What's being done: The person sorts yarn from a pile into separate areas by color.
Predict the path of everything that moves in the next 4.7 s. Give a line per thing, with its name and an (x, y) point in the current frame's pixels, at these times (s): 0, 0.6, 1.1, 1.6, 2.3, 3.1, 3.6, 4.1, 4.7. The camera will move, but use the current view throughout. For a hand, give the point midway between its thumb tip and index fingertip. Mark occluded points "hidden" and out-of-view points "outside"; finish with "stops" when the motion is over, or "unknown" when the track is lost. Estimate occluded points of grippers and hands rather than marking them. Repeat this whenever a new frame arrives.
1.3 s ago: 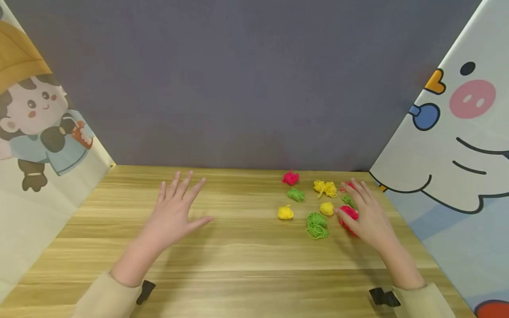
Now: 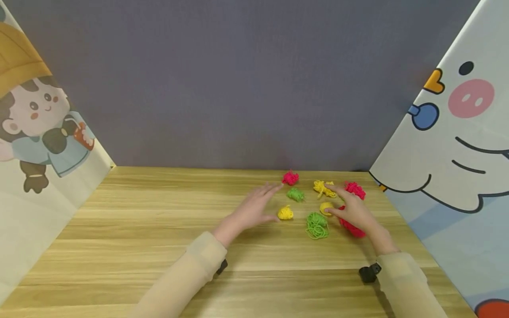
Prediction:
small yellow yarn ball: (285, 213) (285, 213) (287, 213) (286, 212) (285, 205) (266, 198) (252, 191) (236, 188) (217, 183)
left hand: (283, 204) (292, 211) (292, 215) (291, 214) (289, 208) (271, 201) (256, 194) (239, 190) (218, 184)

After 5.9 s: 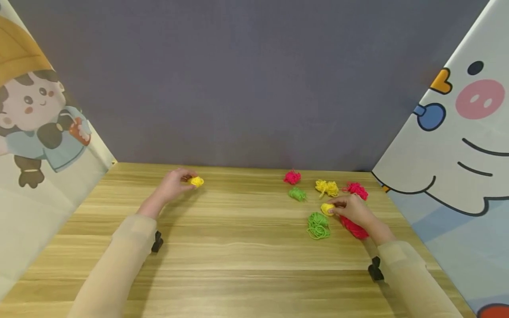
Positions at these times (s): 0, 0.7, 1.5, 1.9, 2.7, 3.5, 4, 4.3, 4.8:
round yellow yarn ball: (328, 208) (328, 208) (328, 207) (329, 205) (315, 197) (284, 189) (256, 186) (240, 187) (219, 189)
right hand: (332, 208) (332, 209) (331, 211) (332, 207) (317, 199) (286, 191) (258, 187) (242, 189) (219, 190)

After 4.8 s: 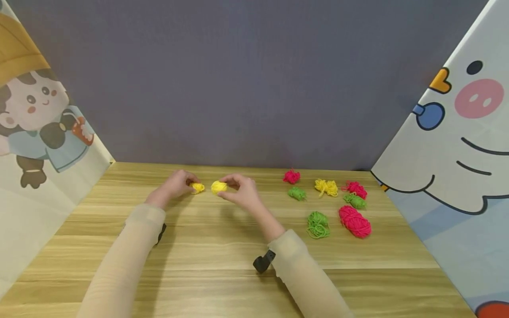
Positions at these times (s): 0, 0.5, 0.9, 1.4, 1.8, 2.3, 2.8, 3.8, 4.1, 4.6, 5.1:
round yellow yarn ball: (219, 187) (208, 188) (205, 192) (203, 197) stops
left hand: (198, 188) (198, 188) (198, 188) (198, 188) (198, 188) (198, 188) (196, 183) (200, 188) (199, 192) (201, 198) (202, 200)
right hand: (219, 189) (208, 190) (206, 193) (204, 197) (203, 197) (211, 195) (228, 190) (281, 177) (298, 174) (323, 174) (332, 178)

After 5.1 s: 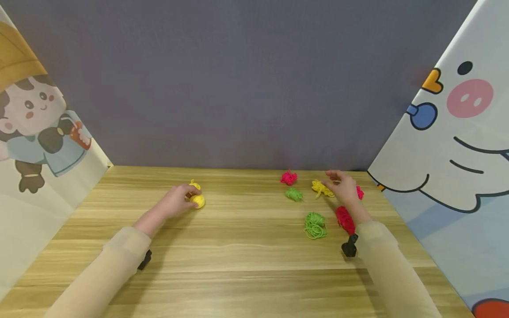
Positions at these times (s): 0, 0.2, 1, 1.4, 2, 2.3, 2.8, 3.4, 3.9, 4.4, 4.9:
loose yellow yarn bundle: (322, 188) (322, 188) (322, 187) (322, 187) (323, 188) (321, 185) (314, 179) (303, 173) (292, 168) (279, 167) (259, 170)
right hand: (328, 178) (330, 178) (328, 188) (328, 188) (329, 188) (327, 186) (319, 179) (310, 174) (298, 170) (285, 168) (265, 172)

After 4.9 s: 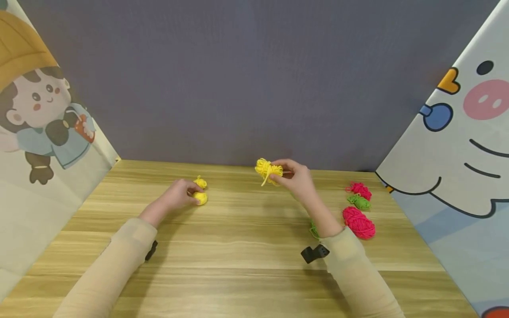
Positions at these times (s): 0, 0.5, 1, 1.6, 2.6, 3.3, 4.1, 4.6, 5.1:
loose yellow yarn bundle: (269, 170) (248, 174) (234, 179) (224, 184) (218, 189) (215, 191) (219, 193) stops
left hand: (202, 198) (202, 199) (201, 198) (201, 198) (201, 199) (201, 199) (203, 198) (207, 186) (216, 184)
right hand: (273, 171) (252, 175) (238, 181) (227, 186) (222, 189) (220, 190) (247, 177) (273, 180) (298, 191)

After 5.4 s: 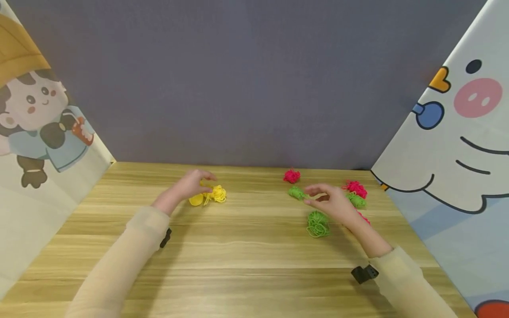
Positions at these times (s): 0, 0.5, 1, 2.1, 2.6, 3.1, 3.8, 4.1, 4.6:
large green yarn bundle: (318, 224) (318, 224) (318, 224) (316, 227) (313, 227) (307, 225) (297, 219) (290, 219) (274, 217)
right hand: (308, 197) (319, 208) (321, 219) (318, 223) (316, 223) (311, 219) (303, 214) (296, 212) (280, 211)

